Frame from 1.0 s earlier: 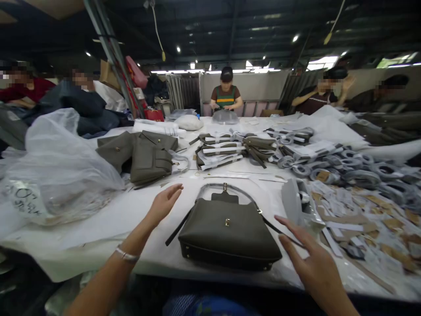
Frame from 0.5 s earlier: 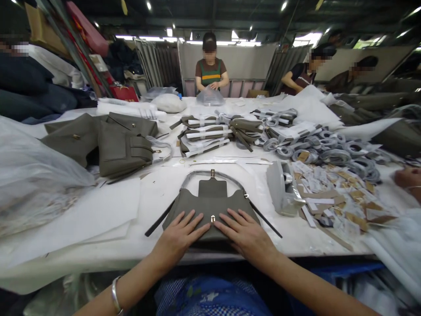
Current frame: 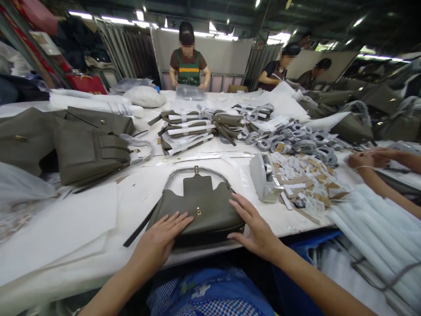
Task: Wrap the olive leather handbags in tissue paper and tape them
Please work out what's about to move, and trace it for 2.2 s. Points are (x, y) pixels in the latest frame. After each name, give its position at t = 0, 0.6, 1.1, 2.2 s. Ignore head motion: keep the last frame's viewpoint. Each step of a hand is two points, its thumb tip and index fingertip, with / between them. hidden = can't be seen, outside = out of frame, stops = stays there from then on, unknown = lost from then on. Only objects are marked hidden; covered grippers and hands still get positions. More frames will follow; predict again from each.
white tissue paper sheet: (62, 230) (62, 230) (62, 230) (87, 219)
left hand: (174, 231)/(193, 217) (184, 227)/(205, 216) (197, 245)/(203, 224) (197, 242)/(202, 222)
right hand: (229, 231)/(229, 200) (230, 222)/(216, 214) (194, 217)/(185, 217) (129, 197)/(109, 201)

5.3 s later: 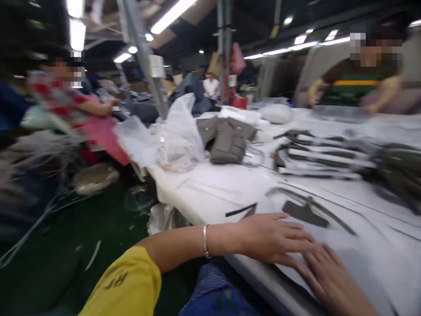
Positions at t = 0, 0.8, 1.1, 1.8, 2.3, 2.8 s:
white tissue paper sheet: (309, 246) (303, 243) (298, 243) stops
left hand: (300, 261)/(313, 243) (289, 275)/(297, 250) (271, 261)/(297, 260) (274, 255)/(293, 251) (279, 244)/(296, 245) (278, 255)/(298, 242)

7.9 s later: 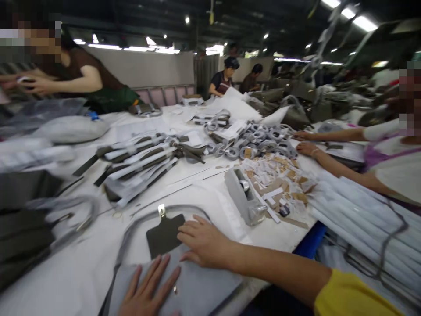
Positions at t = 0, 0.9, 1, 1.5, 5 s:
olive leather handbag: (171, 272) (175, 274) (173, 281) (171, 289) hidden
white tissue paper sheet: (178, 283) (177, 289) (177, 290) (174, 298) hidden
right hand: (179, 266)/(178, 242) (160, 223)/(160, 213) (160, 224)/(157, 213) (187, 283)/(168, 304) (307, 246)/(301, 236)

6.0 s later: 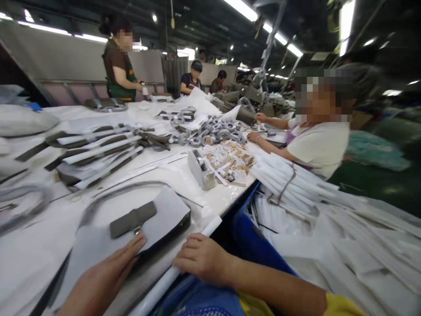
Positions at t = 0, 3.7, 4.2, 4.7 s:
olive leather handbag: hidden (135, 227) (132, 228) (123, 235)
white tissue paper sheet: hidden (133, 235) (131, 237) (120, 246)
white foam roll: (176, 270) (182, 226) (182, 226) hidden
flat white foam pad: hidden (294, 248) (221, 195) (136, 230)
right hand: (180, 270)/(174, 264) (293, 259)/(282, 236) (220, 210)/(219, 181) (123, 248)/(112, 236)

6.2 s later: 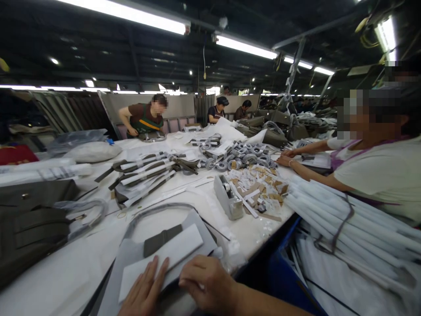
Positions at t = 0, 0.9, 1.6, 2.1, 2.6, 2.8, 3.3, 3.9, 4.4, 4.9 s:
olive leather handbag: (161, 255) (158, 261) (159, 246) (155, 240) (154, 241) (154, 237) (155, 246) (158, 252) stops
white tissue paper sheet: (158, 263) (152, 268) (141, 255) (138, 249) (138, 250) (135, 247) (145, 253) (156, 260) stops
white foam roll: hidden (191, 260) (174, 241) (170, 235) (171, 235) (171, 233) hidden hidden hidden hidden
flat white foam pad: (162, 261) (160, 257) (149, 243) (143, 240) (144, 239) (145, 235) (158, 243) (160, 257) stops
clear plastic strip: hidden (227, 241) (223, 234) (207, 251) (199, 267) (196, 269) (194, 287) stops
left hand: (148, 291)/(167, 265) (162, 289)/(163, 262) (153, 267)/(149, 245) (149, 263)/(142, 243) (149, 264)/(142, 242) (150, 263)/(143, 242) (156, 272)/(163, 249) (175, 279)/(177, 254) (168, 279)/(181, 254) (166, 277)/(179, 254)
right hand: (180, 283)/(179, 289) (191, 285)/(198, 277) (222, 228)/(220, 229) (205, 270)/(202, 274) (197, 270)/(199, 241) (176, 271)/(178, 241) (188, 269)/(175, 258) (196, 257)/(181, 251) (174, 216)/(179, 213) (175, 219)/(180, 215)

